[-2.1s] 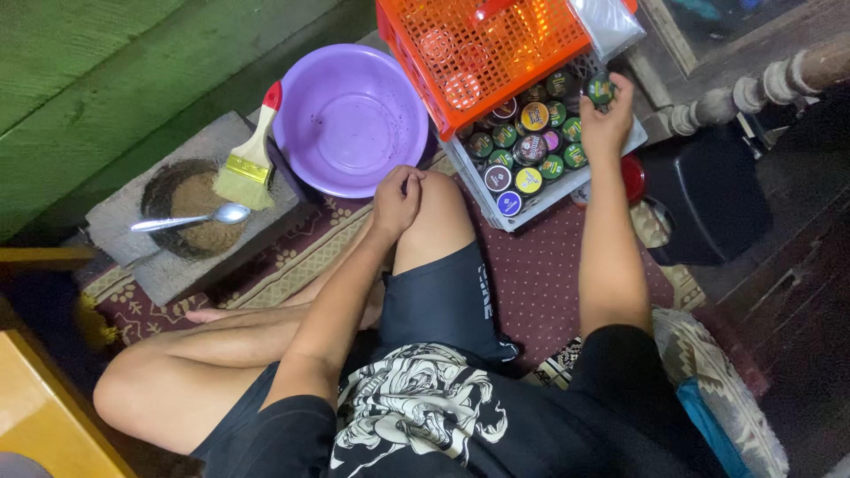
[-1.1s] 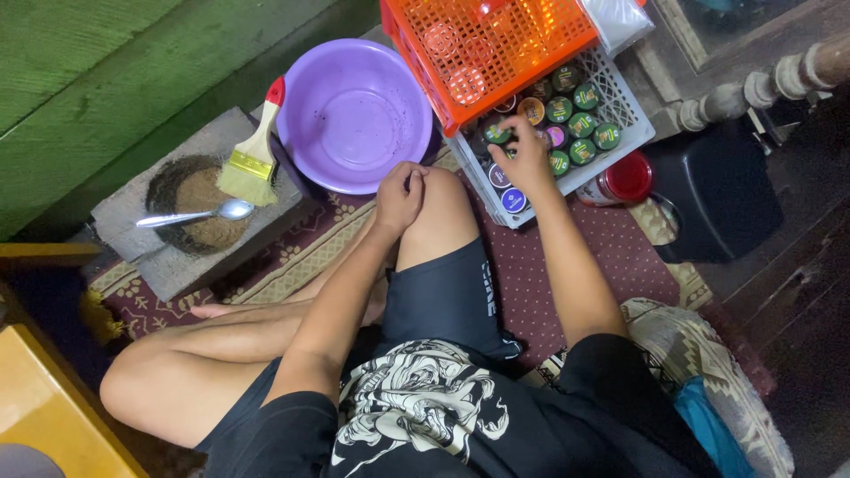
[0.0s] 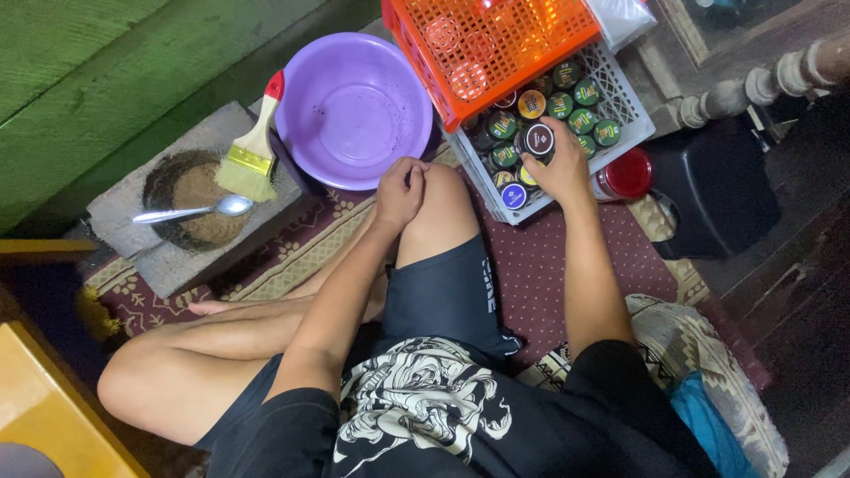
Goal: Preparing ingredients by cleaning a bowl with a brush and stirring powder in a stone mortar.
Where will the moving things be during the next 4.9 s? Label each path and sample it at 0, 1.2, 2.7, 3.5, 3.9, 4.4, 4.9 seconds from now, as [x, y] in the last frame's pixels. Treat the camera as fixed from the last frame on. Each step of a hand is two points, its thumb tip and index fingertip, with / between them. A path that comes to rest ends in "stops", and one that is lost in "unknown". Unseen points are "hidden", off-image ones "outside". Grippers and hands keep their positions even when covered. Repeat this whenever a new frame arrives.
small jar with green lid: [502, 126] [505, 161] [493, 132] [496, 118] stops
small jar with white-rimmed brown lid: [538, 139] [567, 143] [567, 143] [567, 144] [503, 169] [499, 151] [499, 151]
left hand: [417, 168]/[426, 171] [418, 169]/[426, 172] [418, 169]/[427, 172] [418, 170]/[428, 172] [418, 172]/[428, 174] [426, 174]/[433, 174] [371, 189]/[381, 185]
right hand: [524, 160]/[542, 121] [499, 180]/[495, 145] [479, 146]/[493, 112] [553, 158]/[576, 126] [500, 187]/[504, 163] [520, 175]/[509, 181] [524, 162]/[513, 168]

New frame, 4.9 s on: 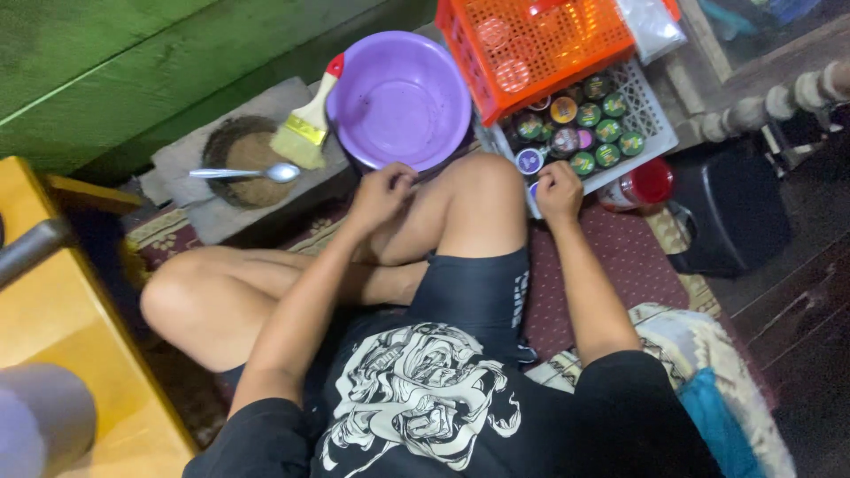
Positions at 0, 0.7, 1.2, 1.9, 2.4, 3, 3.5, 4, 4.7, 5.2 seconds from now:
paintbrush with red-tipped handle: [309, 117] [309, 117] [294, 100] [383, 85] [369, 51] [350, 83] [349, 97] [370, 107] [399, 115] [407, 110]
left hand: [405, 181]/[414, 179] [238, 122]/[243, 126] [232, 135]/[236, 131] [232, 139]/[231, 134] [315, 94]/[310, 72] [322, 101]/[318, 85] [322, 102]/[318, 86] [324, 101]/[320, 85] [320, 100]/[316, 89] [321, 97]/[313, 82]
right hand: [551, 173]/[541, 177] [552, 154]/[538, 156] [317, 78]/[344, 69] [432, 72]/[433, 73] [388, 58]/[388, 56] [365, 86]/[366, 99] [359, 101]/[362, 108] [387, 103]/[393, 114] [421, 125]/[413, 126] [430, 128]/[421, 123]

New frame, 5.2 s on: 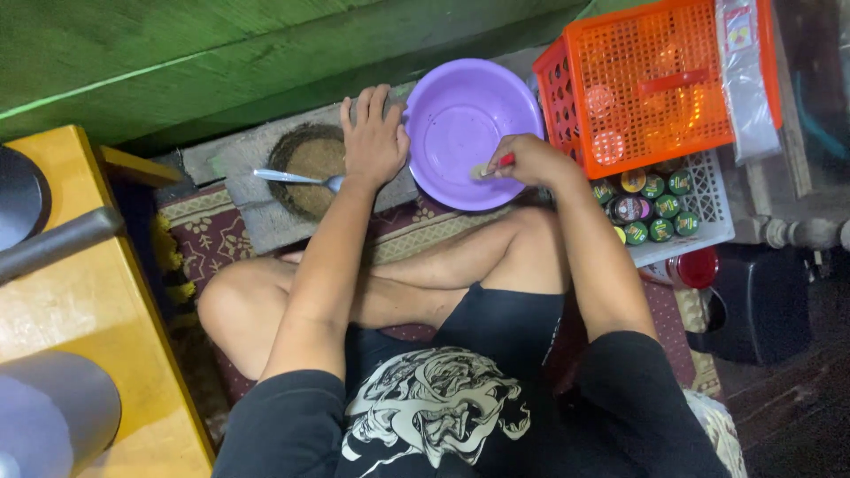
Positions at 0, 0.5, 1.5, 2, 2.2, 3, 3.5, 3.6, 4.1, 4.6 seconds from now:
paintbrush with red-tipped handle: [491, 167] [471, 129] [497, 106] [515, 106] [510, 117] [496, 126] [500, 147] [498, 150] [493, 176] [468, 173]
right hand: [501, 178]/[493, 170] [482, 160]/[464, 147] [490, 129]/[488, 119] [504, 132]/[503, 121] [495, 143]/[493, 130] [482, 158]/[483, 141] [496, 150]/[504, 144] [493, 156]/[500, 154] [492, 168]/[504, 163] [465, 153]/[481, 168]

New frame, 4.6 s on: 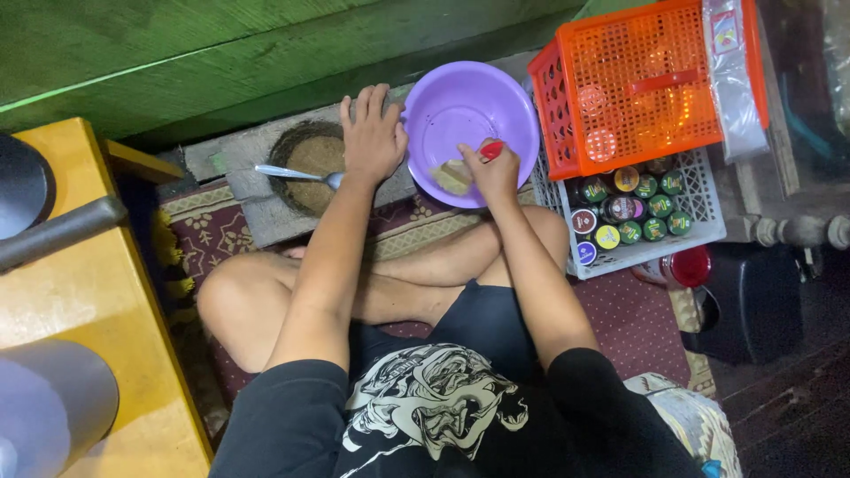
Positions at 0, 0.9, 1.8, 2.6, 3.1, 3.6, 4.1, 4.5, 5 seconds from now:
paintbrush with red-tipped handle: [466, 167] [433, 131] [475, 96] [497, 107] [457, 100] [459, 100] [519, 123] [496, 154] [495, 154]
right hand: [463, 148]/[479, 162] [439, 130]/[433, 124] [484, 95]/[484, 91] [491, 103]/[505, 105] [461, 106]/[460, 103] [465, 105]/[464, 101] [513, 120]/[517, 129] [505, 137]/[505, 148] [504, 156]/[502, 149]

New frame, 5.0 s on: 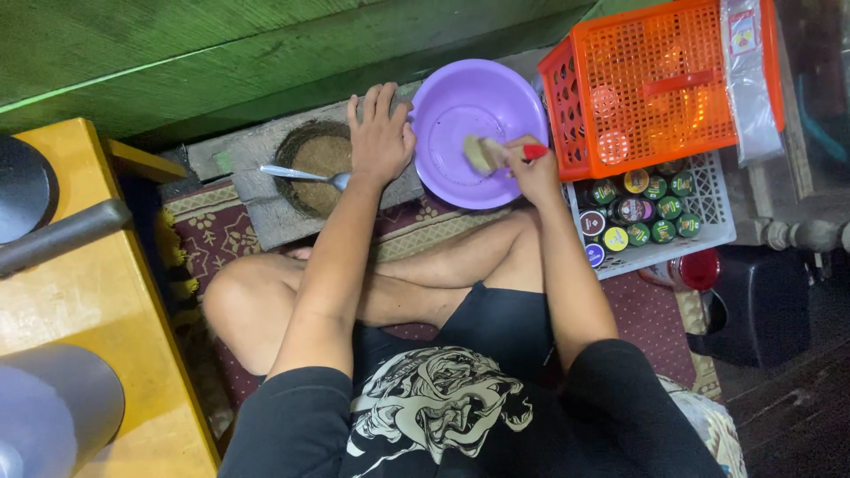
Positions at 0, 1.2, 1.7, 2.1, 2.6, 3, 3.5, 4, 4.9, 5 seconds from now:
paintbrush with red-tipped handle: [499, 155] [450, 128] [466, 99] [441, 134] [444, 120] [502, 106] [461, 108] [466, 146] [510, 166] [490, 176]
right hand: [509, 158]/[507, 151] [463, 118]/[453, 122] [477, 97]/[472, 97] [443, 112]/[450, 128] [453, 124]/[447, 121] [504, 116]/[508, 110] [479, 120]/[462, 116] [493, 151]/[469, 154] [514, 156]/[522, 151] [490, 173]/[498, 163]

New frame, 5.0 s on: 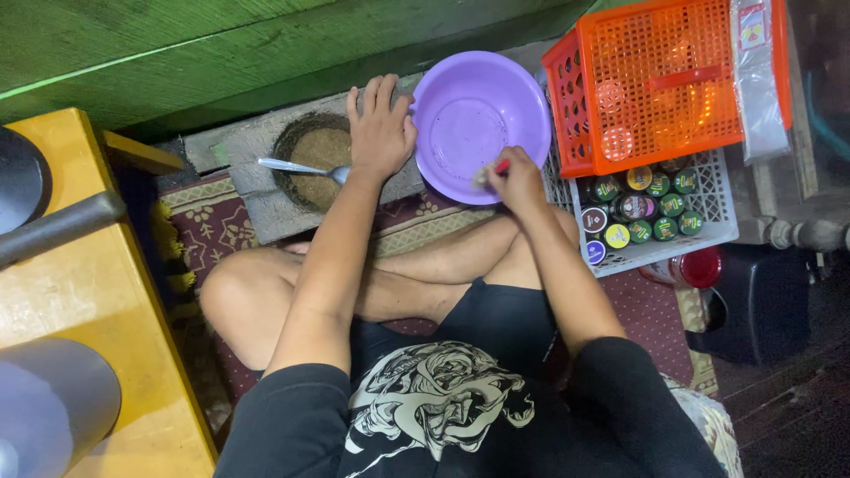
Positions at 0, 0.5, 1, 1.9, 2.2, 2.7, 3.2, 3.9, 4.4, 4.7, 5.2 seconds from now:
paintbrush with red-tipped handle: [490, 173] [481, 168] [451, 162] [521, 126] [541, 111] [456, 132] [396, 139] [417, 138] [414, 145] [421, 147] [454, 101]
left hand: [407, 120]/[404, 104] [406, 121]/[403, 105] [406, 118]/[405, 103] [317, 112]/[329, 100] [257, 150]/[250, 132] [258, 161]/[229, 134] [254, 160]/[223, 134] [249, 152]/[216, 127] [241, 158]/[214, 129] stops
right hand: [490, 170]/[498, 159] [478, 159]/[487, 147] [453, 158]/[453, 155] [559, 127]/[554, 124] [578, 124]/[572, 113] [481, 160]/[475, 144] [423, 129]/[416, 121] [453, 134]/[445, 129] [447, 126]/[438, 129] [448, 121]/[444, 125] [560, 146]/[526, 143]

